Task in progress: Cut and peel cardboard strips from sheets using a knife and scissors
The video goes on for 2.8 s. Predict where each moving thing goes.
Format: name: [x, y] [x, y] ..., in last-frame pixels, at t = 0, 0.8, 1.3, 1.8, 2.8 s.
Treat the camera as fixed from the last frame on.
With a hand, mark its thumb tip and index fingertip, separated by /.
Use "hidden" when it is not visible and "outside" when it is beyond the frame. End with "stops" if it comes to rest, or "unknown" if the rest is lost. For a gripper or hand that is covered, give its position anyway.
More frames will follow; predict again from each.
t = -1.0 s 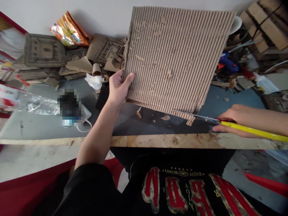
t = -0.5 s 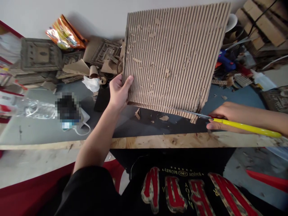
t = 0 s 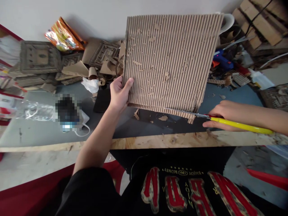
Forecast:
corrugated cardboard sheet: [169, 64] [179, 58] [114, 37] [115, 39] [116, 43]
scissors with red and yellow handles: [212, 118] [205, 118] [234, 108] [229, 81] [209, 110]
long thin corrugated cardboard strip: hidden [167, 112] [198, 63] [189, 71] [189, 71]
left hand: [131, 77]/[131, 80] [136, 77]/[136, 80] [102, 72]/[107, 75] unknown
right hand: [200, 123]/[221, 125] [196, 120]/[208, 123] [210, 114]/[233, 121] [221, 69]/[213, 87] [196, 115]/[200, 108]

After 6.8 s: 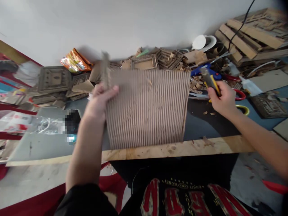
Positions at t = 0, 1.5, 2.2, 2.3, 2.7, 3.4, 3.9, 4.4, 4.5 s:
corrugated cardboard sheet: [147, 108] [171, 103] stops
yellow utility knife: [213, 83] [166, 124] [166, 125] [164, 125] [164, 126] [169, 125] [174, 124] [181, 122] [182, 122]
left hand: [119, 86]/[116, 84] [162, 111]/[159, 96] stops
right hand: [210, 89]/[209, 87] [166, 125]/[166, 123] [165, 126]/[165, 124] [165, 126]/[166, 125] [170, 123]/[170, 126] [175, 122]/[174, 125] [183, 120]/[180, 124] [186, 120]/[184, 122] [187, 120]/[185, 121]

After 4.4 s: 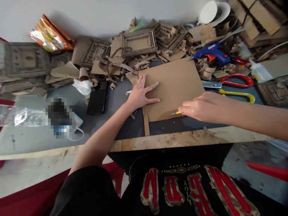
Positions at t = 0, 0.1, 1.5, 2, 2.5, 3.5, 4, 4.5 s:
yellow utility knife: [181, 112] [182, 112] hidden [222, 103] [252, 95] hidden hidden [188, 107]

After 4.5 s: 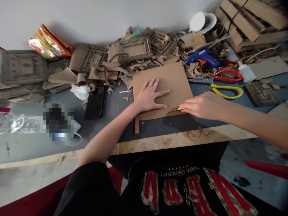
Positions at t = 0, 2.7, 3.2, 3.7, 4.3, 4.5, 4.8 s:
yellow utility knife: [183, 109] hidden [164, 113] [150, 115] stops
left hand: [167, 107]/[168, 90] [167, 108]/[167, 91] [160, 104]/[163, 89] stops

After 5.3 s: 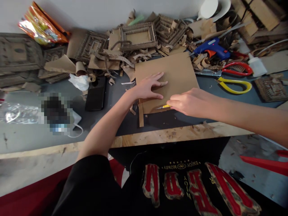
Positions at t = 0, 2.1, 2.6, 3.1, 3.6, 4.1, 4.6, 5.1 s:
corrugated cardboard sheet: [167, 82] [167, 82] [164, 74] [166, 73] [162, 78] [157, 81] [156, 78] [156, 77]
yellow utility knife: [167, 106] [242, 93] [229, 88] [241, 93] [241, 93] [241, 93] [241, 93] [227, 87]
left hand: [163, 99]/[168, 83] [163, 98]/[166, 83] [167, 98]/[173, 90] [166, 97]/[178, 89] [165, 107]/[177, 106] [174, 111]/[181, 109] [174, 108]/[180, 106] [175, 109]/[175, 102]
right hand: [174, 105]/[172, 106] [239, 86]/[226, 91] [216, 89]/[221, 73] [190, 87]/[185, 69] [185, 95]/[176, 84] [177, 94]/[167, 89] [175, 94]/[165, 87] [224, 93]/[232, 88]

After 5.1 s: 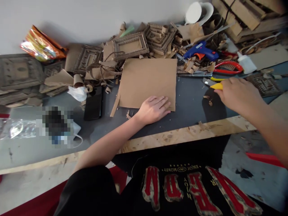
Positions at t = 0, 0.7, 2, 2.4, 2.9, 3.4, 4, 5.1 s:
corrugated cardboard sheet: [148, 83] [148, 83] [148, 83] [148, 81] [143, 83] [143, 84] [143, 84] [149, 77]
yellow utility knife: [219, 86] [187, 105] [195, 100] [202, 98] [211, 95] stops
left hand: [169, 112]/[169, 105] [169, 109]/[169, 102] [168, 108]/[169, 100] [168, 107]/[173, 99] [165, 110]/[173, 110] [167, 110]/[172, 112] [167, 106]/[167, 104] [158, 101]/[158, 97]
right hand: [217, 92]/[225, 87] [187, 106]/[191, 107] [194, 103]/[191, 99] [184, 93]/[175, 86] [168, 99]/[158, 95] [170, 97]/[159, 94] [167, 101]/[161, 101] [173, 89]/[166, 84]

